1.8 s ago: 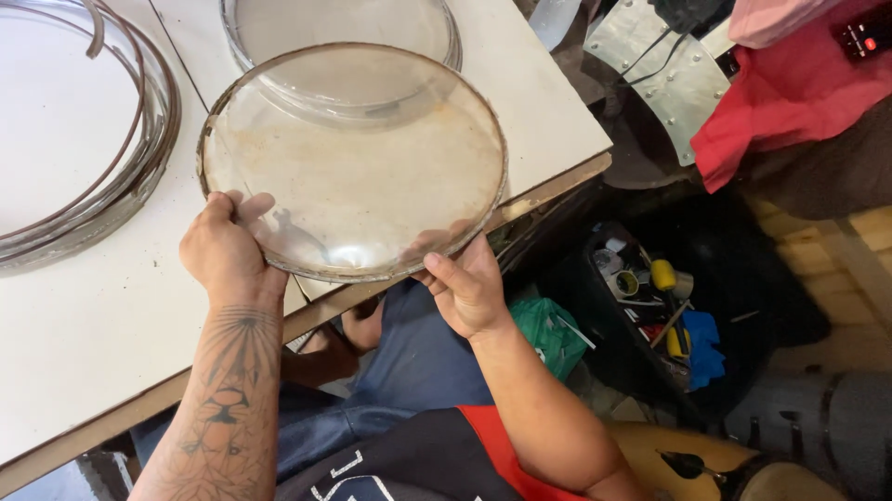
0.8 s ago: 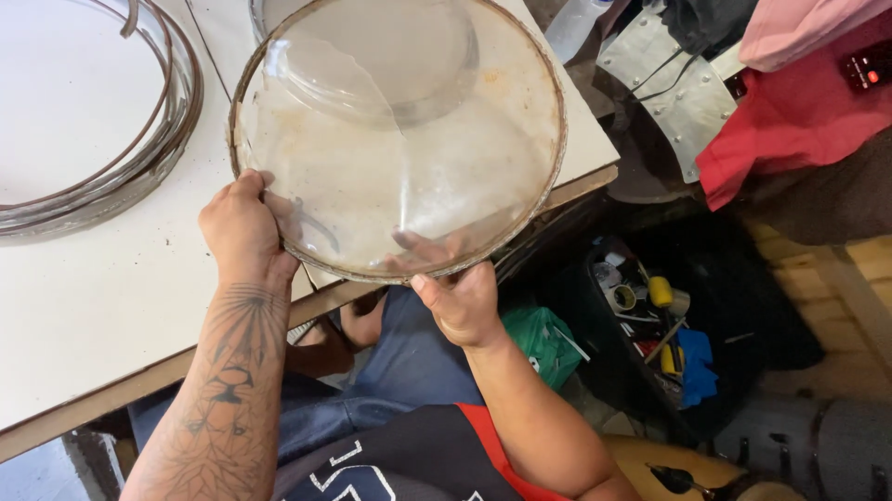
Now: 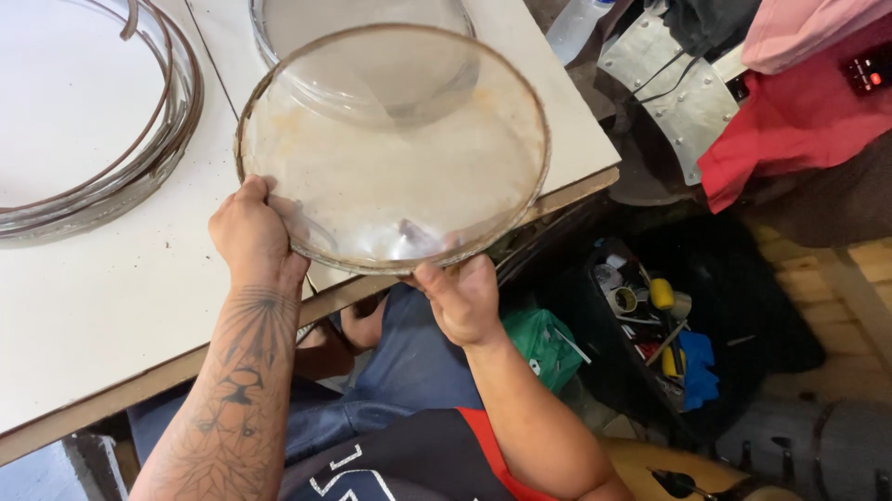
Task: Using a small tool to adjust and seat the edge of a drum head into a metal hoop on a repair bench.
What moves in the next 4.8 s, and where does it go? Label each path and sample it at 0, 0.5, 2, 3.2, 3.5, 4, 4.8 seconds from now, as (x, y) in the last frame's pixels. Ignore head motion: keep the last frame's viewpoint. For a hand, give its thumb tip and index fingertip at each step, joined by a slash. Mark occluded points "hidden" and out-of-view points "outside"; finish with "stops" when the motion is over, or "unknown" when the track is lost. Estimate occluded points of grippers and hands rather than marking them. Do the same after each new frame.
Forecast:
clear drum head with rusty hoop: (392, 147) (412, 143) (430, 149) (448, 143) (450, 131) (441, 93) outside
small metal pincers: (307, 227) (307, 227) (304, 247) (295, 279) (281, 270) (326, 286) (333, 239)
left hand: (262, 182)/(273, 190) (269, 191)/(281, 198) (272, 262)/(264, 255) (326, 299)/(293, 283) (305, 284)/(282, 302) (353, 297)/(315, 315) (328, 273)/(365, 256)
right hand: (413, 262)/(430, 263) (397, 287)/(401, 271) (536, 187)/(532, 189) (517, 188)/(528, 196) (517, 176)/(526, 184) (515, 147)/(513, 146) (523, 48)/(517, 63)

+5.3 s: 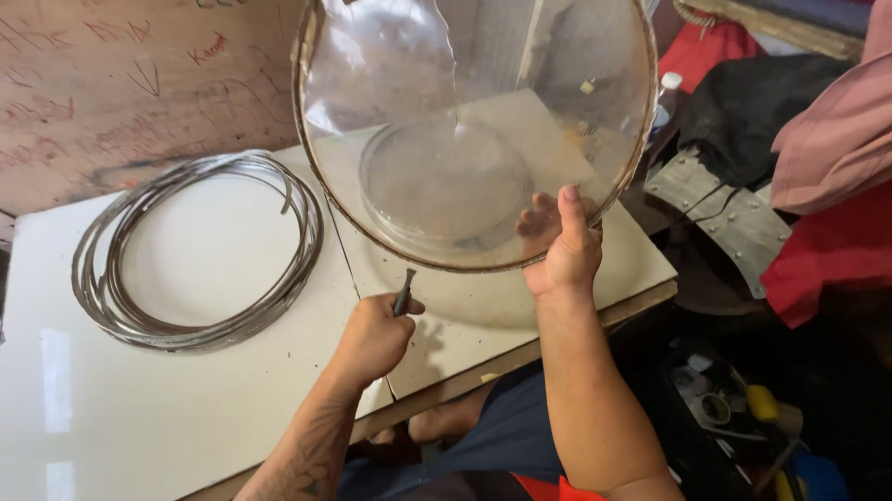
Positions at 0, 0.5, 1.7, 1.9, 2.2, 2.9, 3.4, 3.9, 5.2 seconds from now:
clear drum head with rusty hoop: (475, 97) (482, 101) (490, 117) (484, 120) (483, 124) (502, 152) (513, 157) (510, 150) (519, 149)
small metal pincers: (403, 296) (407, 294) (398, 297) (398, 301) (395, 300) (392, 295) (415, 307) (408, 300) (433, 310)
left hand: (403, 325)/(422, 311) (406, 325)/(425, 312) (400, 318)/(409, 324) (400, 318)/(407, 327) (397, 320)/(405, 323) (392, 316)/(401, 324) (409, 333)/(424, 325) (406, 326)/(421, 324) (424, 340)/(446, 327)
right hand: (570, 187)/(570, 217) (575, 199)/(575, 217) (577, 212)/(567, 233) (577, 207)/(567, 229) (579, 214)/(563, 230) (642, 193)/(624, 184) (645, 197)/(617, 201) (647, 198)/(634, 191) (663, 197)/(641, 190)

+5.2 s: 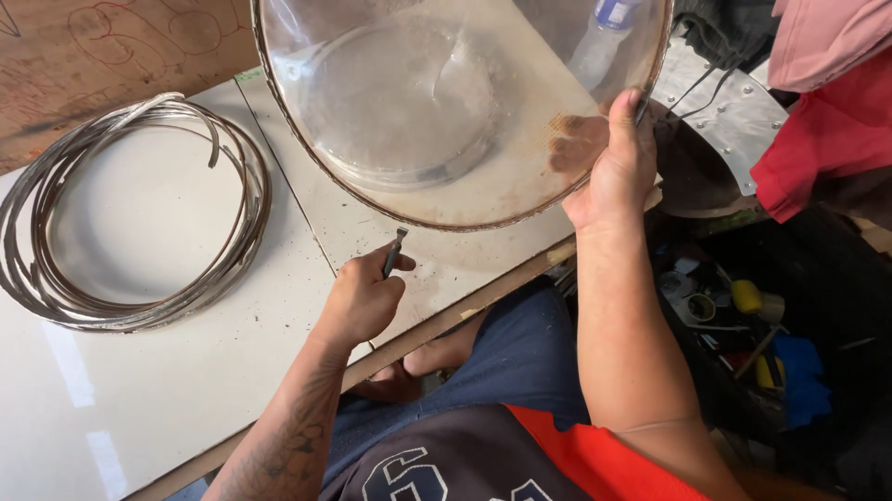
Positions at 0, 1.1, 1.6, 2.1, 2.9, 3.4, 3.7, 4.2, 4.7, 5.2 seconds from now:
clear drum head with rusty hoop: (461, 49) (463, 56) (480, 59) (476, 60) (466, 62) (466, 61) (471, 63) (453, 62) (459, 62) (460, 64)
left hand: (385, 288)/(411, 270) (378, 268)/(386, 285) (383, 289)/(404, 260) (395, 286)/(420, 266) (387, 288)/(403, 279) (389, 284)/(403, 282) (385, 278)/(396, 285) (384, 280)/(393, 290) (390, 290)/(411, 273) (399, 289)/(419, 272)
right hand: (635, 87)/(612, 83) (640, 107)/(606, 133) (642, 112)/(609, 138) (635, 116)/(603, 140) (626, 117)/(597, 142) (625, 119)/(601, 144) (627, 128)/(607, 140) (627, 113)/(595, 139) (621, 114)/(589, 137) (614, 110)/(589, 137)

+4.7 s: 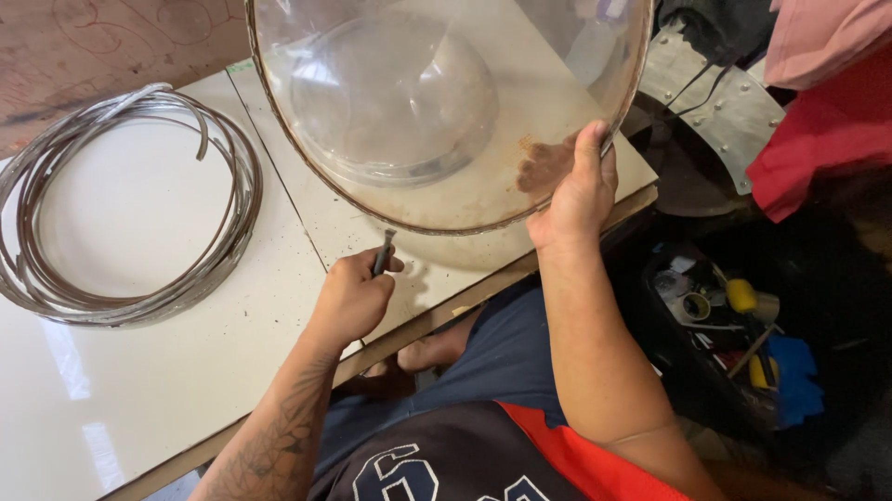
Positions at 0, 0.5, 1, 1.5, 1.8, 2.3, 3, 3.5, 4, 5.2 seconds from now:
clear drum head with rusty hoop: (449, 53) (449, 55) (449, 53) (433, 56) (435, 70) (447, 105) (478, 112) (468, 109) (464, 101) (459, 100)
small metal pincers: (383, 256) (391, 255) (386, 250) (382, 255) (381, 257) (355, 263) (377, 273) (376, 270) (369, 265) (369, 268)
left hand: (378, 286)/(400, 268) (387, 285)/(409, 268) (386, 276)/(403, 274) (379, 275)/(387, 287) (376, 276)/(385, 288) (349, 287)/(353, 299) (372, 294)/(390, 284) (370, 292)/(389, 285) (365, 292)/(381, 288) (364, 291)/(381, 282)
right hand: (613, 109)/(581, 132) (605, 104)/(580, 132) (598, 136)/(581, 143) (600, 120)/(566, 144) (584, 133)/(553, 153) (606, 122)/(577, 137) (620, 136)/(602, 157) (613, 137)/(595, 161) (620, 139)/(602, 168) (615, 121)/(595, 153)

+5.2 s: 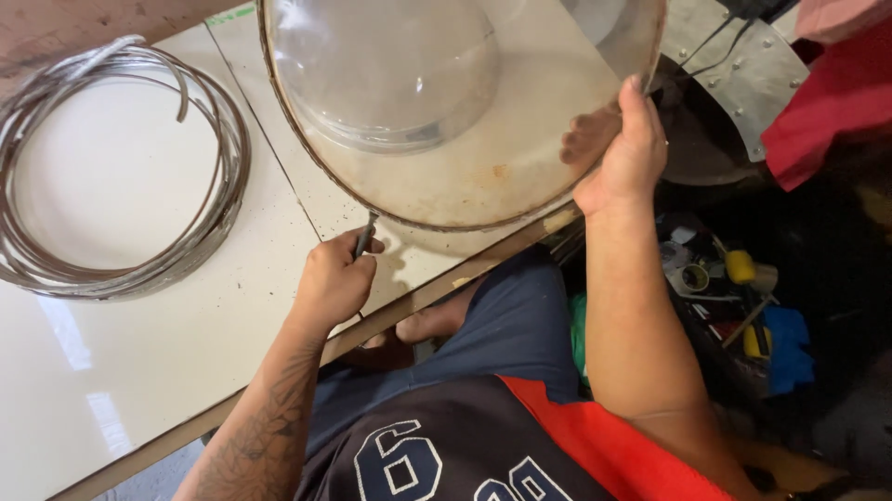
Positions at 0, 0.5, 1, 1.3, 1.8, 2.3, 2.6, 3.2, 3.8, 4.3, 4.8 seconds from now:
clear drum head with rusty hoop: (461, 53) (470, 50) (469, 47) (461, 46) (454, 57) (460, 50) (461, 48) (448, 46) (442, 53) (458, 50) (458, 52)
small metal pincers: (365, 238) (375, 242) (372, 237) (366, 234) (368, 243) (370, 243) (382, 241) (378, 239) (374, 247) (383, 248) (400, 250)
left hand: (361, 262)/(378, 252) (368, 269)/(390, 250) (369, 261)/(388, 253) (367, 255)/(349, 269) (365, 262)/(356, 276) (365, 266)/(382, 244) (379, 263)/(397, 251) (374, 260)/(383, 269) (376, 255)/(364, 279) (380, 271)/(396, 265) (400, 274)/(412, 267)
right hand: (632, 77)/(607, 113) (641, 77)/(614, 109) (646, 83)/(617, 112) (632, 93)/(604, 125) (619, 79)/(596, 117) (622, 91)/(597, 120) (627, 91)/(593, 110) (615, 110)/(596, 137) (607, 82)/(586, 123) (620, 95)/(597, 125) (618, 99)/(593, 126)

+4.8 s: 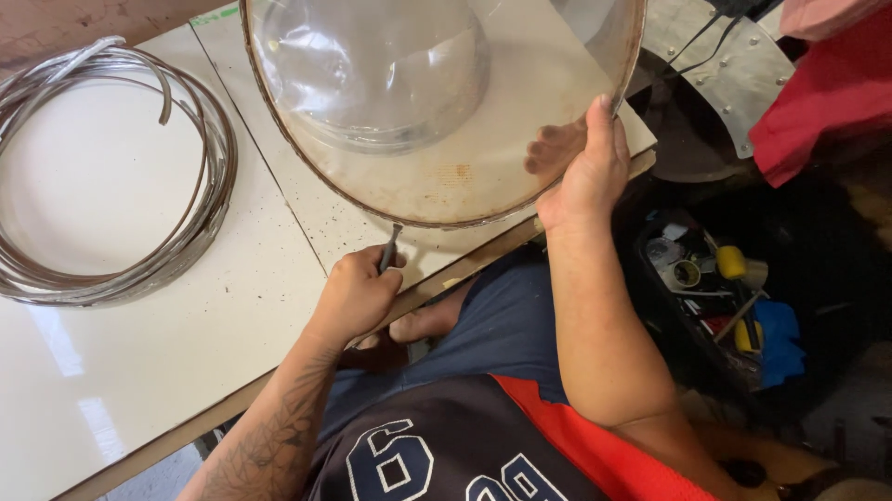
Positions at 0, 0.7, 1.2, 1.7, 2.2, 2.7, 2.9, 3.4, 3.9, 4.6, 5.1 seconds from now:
clear drum head with rusty hoop: (443, 50) (438, 83) (384, 126) (365, 141) (387, 145) (393, 146) (390, 150) (387, 155) (401, 157) stops
small metal pincers: (389, 250) (360, 252) (373, 257) stops
left hand: (390, 275)/(402, 268) (369, 263)/(360, 262) (256, 172)/(277, 175) (279, 184)/(279, 204) (325, 227)/(338, 219) (317, 214)/(310, 223) (300, 210)/(311, 216) (306, 212)/(307, 222) (333, 222)/(328, 236) (331, 220)/(340, 233) (332, 223)/(332, 232)
right hand: (604, 96)/(580, 124) (576, 118)/(556, 148) (539, 146)/(527, 165) (440, 231)/(436, 211) (418, 244)/(429, 226) (413, 231)/(426, 222) (415, 236)/(434, 221) (427, 230)/(445, 213) (415, 241)/(444, 216) (420, 242)/(448, 215) (423, 243)/(441, 214)

